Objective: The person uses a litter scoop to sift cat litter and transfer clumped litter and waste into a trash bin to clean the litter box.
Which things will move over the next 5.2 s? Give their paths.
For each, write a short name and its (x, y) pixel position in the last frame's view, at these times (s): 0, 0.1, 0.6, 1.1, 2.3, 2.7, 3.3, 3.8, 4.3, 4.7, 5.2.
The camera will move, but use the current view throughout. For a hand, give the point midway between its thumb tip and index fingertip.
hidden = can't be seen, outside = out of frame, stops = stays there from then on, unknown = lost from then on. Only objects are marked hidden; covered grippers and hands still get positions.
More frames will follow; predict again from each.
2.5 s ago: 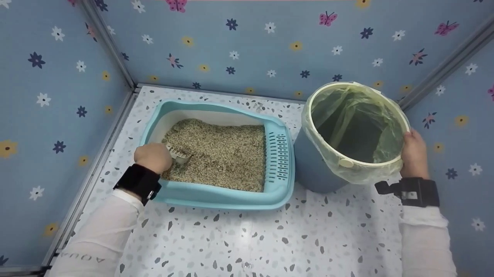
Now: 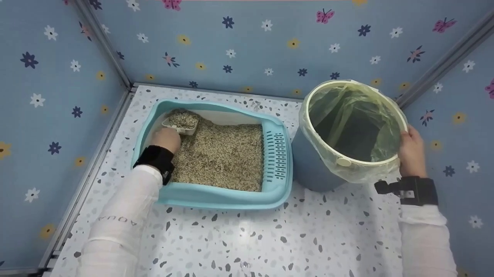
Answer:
white slotted litter scoop: hidden (181, 122) (177, 122) (174, 124) (195, 116) (204, 114) (203, 115) (209, 122) (212, 125) (210, 124) (210, 132)

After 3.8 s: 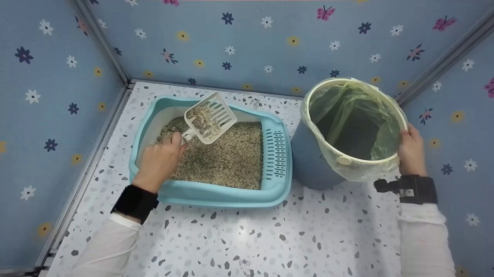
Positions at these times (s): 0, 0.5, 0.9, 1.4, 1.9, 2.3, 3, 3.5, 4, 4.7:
white slotted litter scoop: (208, 119) (211, 122) (209, 122) (209, 129) (210, 121) (221, 112) (281, 95) (323, 94) (342, 122) (319, 98)
left hand: (176, 139) (179, 140) (184, 143) (187, 150) (186, 141) (192, 134) (246, 113) (286, 104) (302, 117) (275, 120)

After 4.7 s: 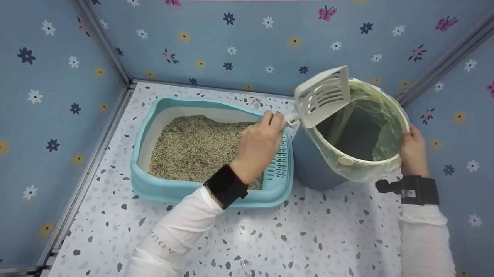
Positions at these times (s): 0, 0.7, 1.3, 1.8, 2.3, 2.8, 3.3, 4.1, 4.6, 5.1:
white slotted litter scoop: (320, 99) (209, 114) (173, 149) (174, 149) (179, 143) (184, 138) (185, 128) (175, 120) (188, 121) (196, 115)
left hand: (276, 120) (192, 139) (155, 163) (160, 156) (165, 145) (168, 143) (168, 137) (160, 135) (168, 141) (175, 139)

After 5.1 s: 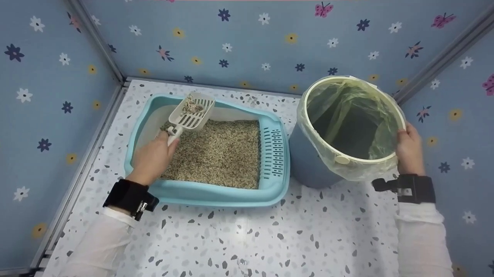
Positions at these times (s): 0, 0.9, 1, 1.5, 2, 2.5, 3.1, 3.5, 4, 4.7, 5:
white slotted litter scoop: (191, 114) (200, 124) (201, 127) (204, 128) (196, 124) (201, 118) (247, 93) (299, 94) (330, 102) (350, 117) (322, 100)
left hand: (170, 139) (167, 142) (167, 143) (170, 145) (174, 145) (178, 140) (217, 115) (265, 111) (292, 108) (295, 119) (277, 117)

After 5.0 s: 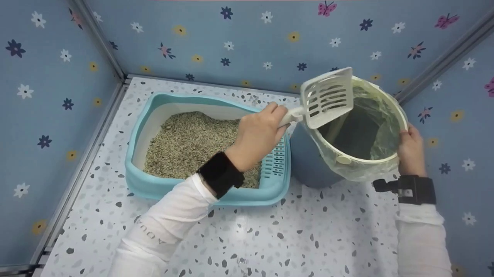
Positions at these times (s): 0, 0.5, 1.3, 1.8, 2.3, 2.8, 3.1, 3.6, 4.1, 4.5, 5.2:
white slotted litter scoop: (325, 99) (236, 126) (208, 158) (231, 165) (250, 171) (250, 173) (249, 175) (233, 168) (236, 142) (231, 137) (224, 140)
left hand: (280, 116) (209, 136) (180, 152) (207, 156) (228, 160) (234, 165) (231, 167) (209, 156) (206, 144) (197, 145) (189, 136)

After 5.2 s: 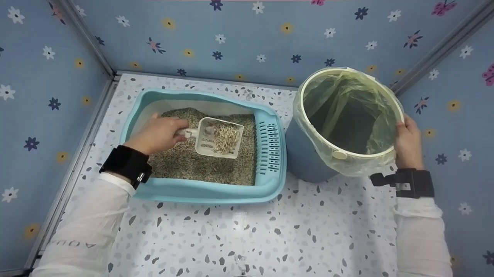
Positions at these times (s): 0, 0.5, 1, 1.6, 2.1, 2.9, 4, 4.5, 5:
white slotted litter scoop: (217, 138) (216, 142) (223, 135) (220, 135) (219, 131) (226, 127) (296, 96) (329, 95) (338, 119)
left hand: (181, 134) (181, 144) (188, 150) (185, 144) (184, 130) (191, 132) (259, 97) (292, 93) (303, 106)

